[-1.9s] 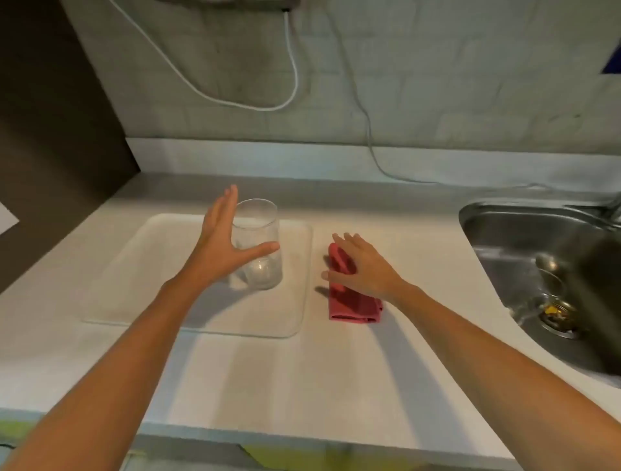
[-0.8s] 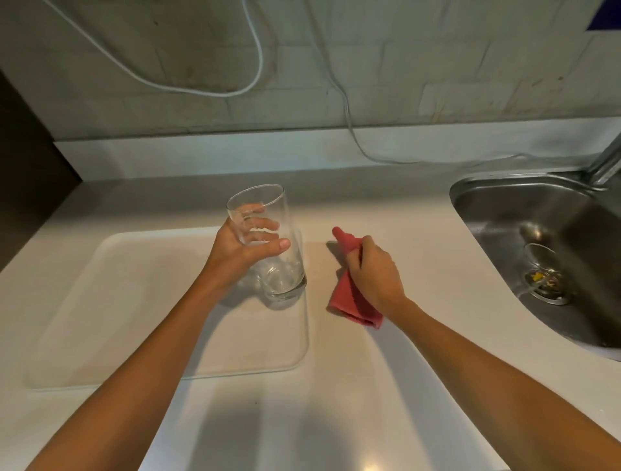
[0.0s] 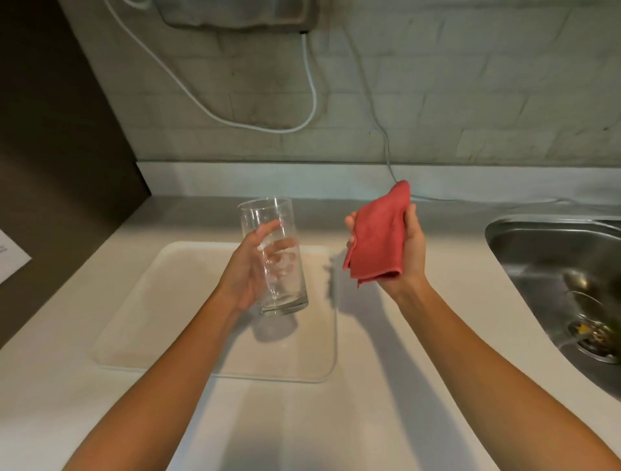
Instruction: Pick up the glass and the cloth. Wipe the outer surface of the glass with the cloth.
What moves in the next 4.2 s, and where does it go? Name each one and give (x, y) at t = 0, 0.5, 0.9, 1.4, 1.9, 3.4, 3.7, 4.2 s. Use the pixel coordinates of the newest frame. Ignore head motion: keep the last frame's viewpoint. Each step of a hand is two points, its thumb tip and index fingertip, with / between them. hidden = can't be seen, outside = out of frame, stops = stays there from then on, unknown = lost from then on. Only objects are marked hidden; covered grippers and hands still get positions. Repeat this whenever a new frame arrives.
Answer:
clear drinking glass: (275, 257) (260, 230) (262, 234) (269, 230) (271, 229) (285, 235) (281, 231) (276, 219)
red cloth: (378, 236) (330, 201) (266, 219) (282, 195) (274, 237) (275, 183) (270, 196) (275, 194)
left hand: (275, 225)/(287, 222) (240, 187)/(285, 198) (240, 178)/(295, 210) (241, 177)/(295, 198) (246, 174)/(297, 201) (263, 175)/(310, 202) (260, 174)/(306, 199) (250, 162)/(300, 183)
right hand: (405, 200)/(360, 205) (332, 157)/(315, 181) (271, 241)/(275, 228) (280, 219)/(270, 196) (281, 253)/(288, 246) (272, 197)/(269, 181) (271, 213)/(278, 204) (271, 217)/(262, 187)

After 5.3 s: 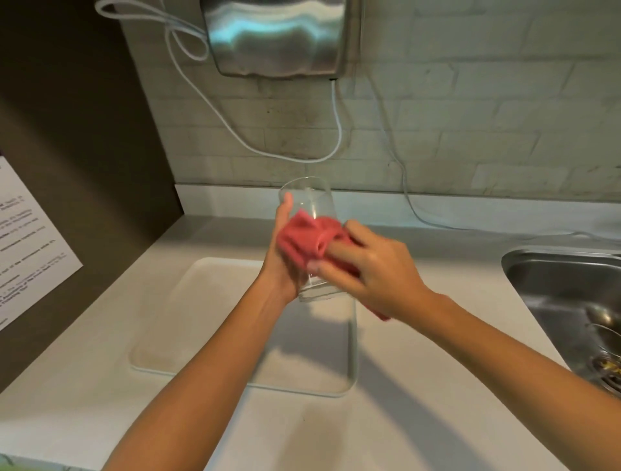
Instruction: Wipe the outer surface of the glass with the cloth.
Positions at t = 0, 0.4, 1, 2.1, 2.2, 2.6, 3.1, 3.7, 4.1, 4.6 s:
red cloth: (314, 245) (319, 237) (325, 226) (312, 263) (315, 258) (310, 263) (323, 207) (326, 196) (323, 198) (321, 205)
left hand: (296, 192)/(341, 225) (288, 195)/(334, 220) (299, 201)/(335, 218) (301, 189)/(341, 222) (309, 191)/(344, 222) (309, 196)/(339, 225) (304, 196)/(336, 217) (305, 195)/(336, 217) (304, 195)/(341, 217) (299, 193)/(341, 216)
right hand: (311, 260)/(318, 249) (319, 250)/(317, 239) (320, 231)/(319, 212) (317, 273)/(321, 271) (322, 266)/(325, 265) (318, 274)/(321, 268) (324, 217)/(322, 207) (324, 201)/(319, 190) (318, 202)/(314, 192) (323, 218)/(323, 213)

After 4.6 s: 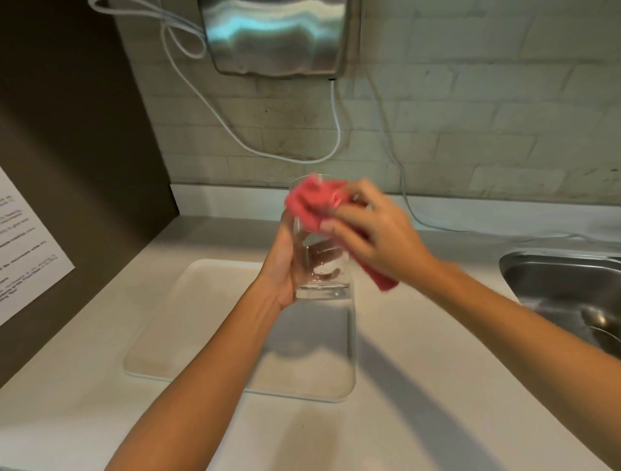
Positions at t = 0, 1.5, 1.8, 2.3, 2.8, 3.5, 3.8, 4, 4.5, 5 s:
clear drinking glass: (319, 239) (312, 232) (316, 231) (315, 228) (306, 230) (313, 232) (325, 227) (326, 231) (324, 237) (317, 234)
red cloth: (322, 208) (331, 244) (332, 243) (322, 222) (310, 259) (338, 204) (350, 200) (343, 203) (345, 203) (331, 212)
left hand: (299, 195)/(341, 218) (300, 192)/(345, 224) (318, 193)/(341, 218) (301, 195)/(339, 217) (289, 202)/(333, 227) (289, 197)/(337, 216) (303, 194)/(332, 215) (320, 197)/(332, 219) (306, 205)/(342, 226) (299, 205)/(336, 223)
right hand: (324, 221)/(324, 217) (332, 247)/(327, 241) (333, 244)/(326, 235) (324, 227)/(322, 222) (321, 269)/(326, 269) (334, 200)/(328, 181) (346, 189)/(344, 166) (338, 194)/(335, 178) (339, 194)/(333, 183) (327, 214)/(321, 200)

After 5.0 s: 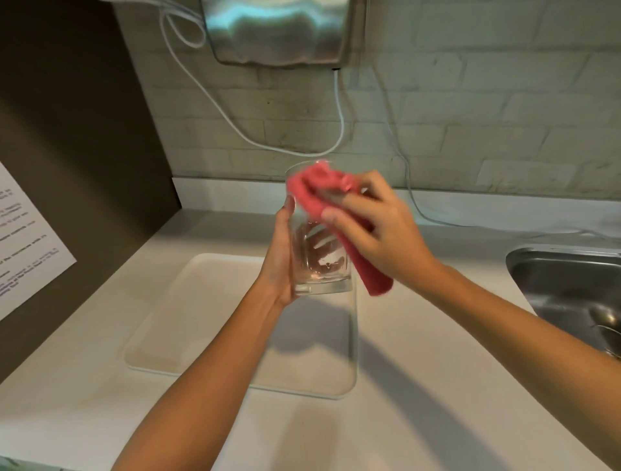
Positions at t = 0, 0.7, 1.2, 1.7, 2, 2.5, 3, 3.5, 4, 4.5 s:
clear drinking glass: (318, 229) (309, 222) (329, 229) (326, 238) (316, 237) (310, 229) (336, 249) (327, 246) (310, 244) (319, 252)
red cloth: (332, 207) (350, 224) (365, 221) (349, 220) (334, 230) (332, 232) (367, 240) (353, 233) (349, 255) (356, 243)
left hand: (300, 199)/(338, 218) (284, 189)/(333, 205) (331, 197)/(336, 205) (319, 191)/(343, 218) (299, 186)/(340, 211) (290, 178)/(341, 200) (317, 198)/(356, 230) (315, 213)/(348, 233) (300, 205)/(340, 220) (308, 211)/(340, 217)
right hand: (328, 209)/(322, 194) (342, 194)/(332, 182) (362, 184)/(349, 178) (343, 191)/(337, 167) (330, 209)/(322, 184) (327, 225)/(319, 192) (348, 203)/(343, 200) (342, 203)/(334, 190) (332, 228)/(316, 212) (330, 217)/(316, 203)

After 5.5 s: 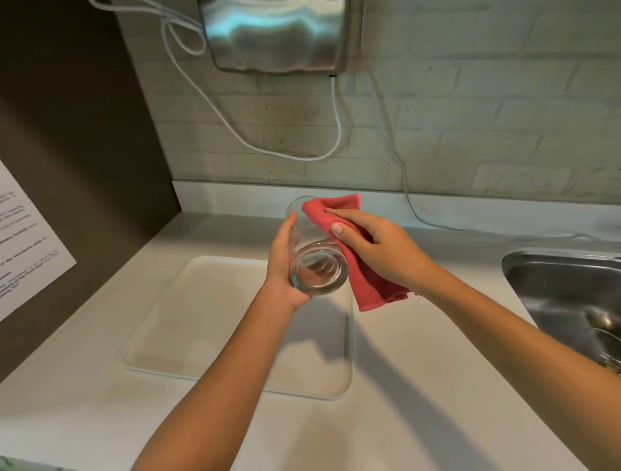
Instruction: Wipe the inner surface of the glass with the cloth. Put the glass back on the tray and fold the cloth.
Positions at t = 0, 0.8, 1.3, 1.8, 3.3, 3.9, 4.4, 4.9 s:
clear drinking glass: (314, 247) (299, 245) (294, 244) (293, 255) (291, 259) (286, 282) stops
red cloth: (353, 251) (318, 231) (333, 239) (322, 256) (375, 259) (376, 272) (374, 268) (383, 328)
left hand: (300, 212)/(340, 225) (290, 220)/(319, 219) (273, 221)/(303, 222) (277, 227)/(313, 234) (318, 266)/(280, 238) (309, 292)/(278, 261) (308, 292)/(260, 252) (352, 301)/(347, 282)
right hand: (332, 224)/(321, 207) (312, 252)/(303, 234) (334, 247)/(332, 245) (324, 270)/(320, 263) (366, 237)/(356, 211) (368, 249)/(360, 228) (366, 245)/(363, 223) (386, 296)/(378, 290)

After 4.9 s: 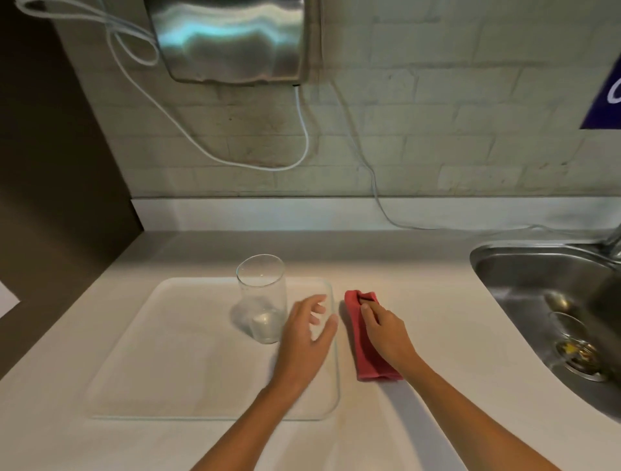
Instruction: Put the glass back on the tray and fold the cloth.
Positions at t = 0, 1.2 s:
left hand: (334, 313)/(327, 294) (375, 336)/(362, 319)
right hand: (366, 303)/(358, 297) (385, 321)/(376, 303)

